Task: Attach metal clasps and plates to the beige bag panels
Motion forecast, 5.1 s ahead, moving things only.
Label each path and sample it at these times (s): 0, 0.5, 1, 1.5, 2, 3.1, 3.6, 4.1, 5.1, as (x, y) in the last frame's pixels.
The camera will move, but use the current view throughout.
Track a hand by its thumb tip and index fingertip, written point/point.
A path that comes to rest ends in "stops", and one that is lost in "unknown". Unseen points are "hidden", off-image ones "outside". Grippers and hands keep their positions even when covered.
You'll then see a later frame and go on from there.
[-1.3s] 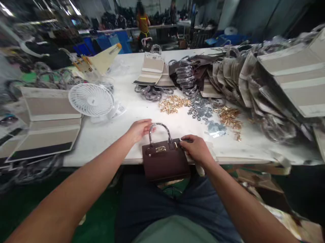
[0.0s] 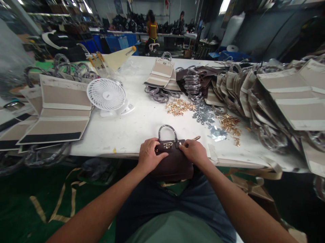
brown and beige bag panel with clasp: (173, 161) (170, 163) (171, 161) (172, 158) (173, 158) (185, 168) (239, 235) (252, 224) (203, 169)
tape-wrapped hand tool: hidden hidden (177, 135) (167, 134) (166, 133) hidden outside hidden hidden
left hand: (165, 153)/(160, 146) (160, 151)/(159, 149) (163, 149)/(161, 146) (162, 148)/(161, 145) (161, 145)/(162, 145) (177, 163)/(174, 158) (225, 204)/(212, 152) (188, 198)/(193, 179) (178, 164)/(178, 164)
right hand: (181, 145)/(184, 151) (181, 147)/(183, 152) (174, 110)/(174, 115) (161, 112)/(162, 116) (158, 113)/(159, 117) (174, 178)/(179, 159) (264, 209)/(247, 175) (250, 175)/(224, 161) (196, 139)/(193, 137)

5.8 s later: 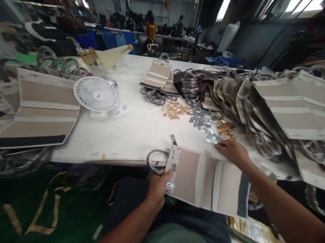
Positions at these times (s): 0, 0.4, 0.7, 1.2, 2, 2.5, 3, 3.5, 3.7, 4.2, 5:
brown and beige bag panel with clasp: (204, 181) (204, 182) (201, 187) (201, 186) (200, 184) (201, 187) (201, 192) (204, 190) (206, 185) (206, 186) (201, 176)
tape-wrapped hand tool: (223, 146) (224, 163) (202, 165) (196, 164) (185, 163) (178, 160) (174, 161) (191, 154) (183, 156) (182, 154) (184, 161)
small silver backing plate: hidden (203, 146) (180, 153) (178, 151) hidden hidden hidden hidden (176, 154) stops
left hand: (176, 170)/(176, 168) (175, 170)/(175, 169) (175, 170)/(175, 169) (175, 170)/(175, 169) (175, 171)/(176, 170) (174, 172)/(176, 171) (174, 172)/(175, 171) (175, 173)/(175, 172) (174, 177)/(175, 175) (173, 166)/(179, 157) (175, 152)/(178, 154)
right hand: (217, 145)/(217, 147) (204, 149)/(207, 154) (182, 154)/(186, 159) (179, 153)/(182, 156) (201, 143)/(200, 156) (169, 145)/(175, 159) (167, 149)/(176, 163) (180, 154)/(183, 156) (178, 156)/(176, 154) (179, 155)/(178, 153) (180, 159)/(177, 156)

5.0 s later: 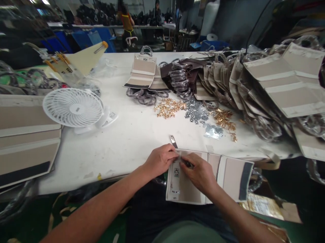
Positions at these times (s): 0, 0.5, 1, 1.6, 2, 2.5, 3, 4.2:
tape-wrapped hand tool: (187, 163) (186, 164) (186, 162) (188, 159) (188, 160) (193, 157) (191, 155) (192, 153)
right hand: (183, 163)/(179, 160) (182, 162)/(179, 159) (182, 160)/(181, 161) (183, 157)/(181, 158) (182, 158)/(181, 156) (205, 140)/(205, 153) (204, 139)/(203, 151) (201, 139)/(200, 151)

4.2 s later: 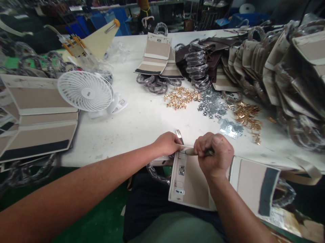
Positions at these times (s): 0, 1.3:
brown and beige bag panel with clasp: (221, 182) (213, 190)
tape-wrapped hand tool: (199, 152) (176, 152)
right hand: (213, 137)/(210, 151) (173, 133)/(181, 148)

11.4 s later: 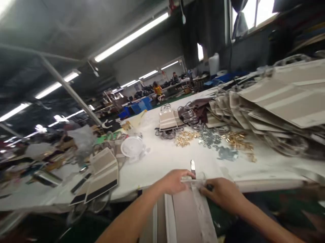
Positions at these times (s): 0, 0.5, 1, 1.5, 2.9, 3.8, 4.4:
beige bag panel with black strip: (178, 216) (175, 204) stops
tape-wrapped hand tool: (209, 188) (203, 170) (203, 173) (205, 179) (227, 152) (194, 167) (199, 169)
small silver backing plate: hidden hidden hidden hidden (221, 156) (191, 174) (193, 173)
left hand: (186, 191)/(195, 180) (189, 176)/(194, 168) (195, 187)/(193, 174) (194, 185)/(193, 173) (194, 186)/(193, 173) (194, 184)/(192, 173) (193, 176)/(194, 174)
right hand: (202, 188)/(209, 192) (199, 171)/(205, 174) (200, 173)/(201, 173) (202, 178)/(199, 175) (224, 155)/(224, 155) (192, 173)/(193, 175) (195, 172)/(197, 173)

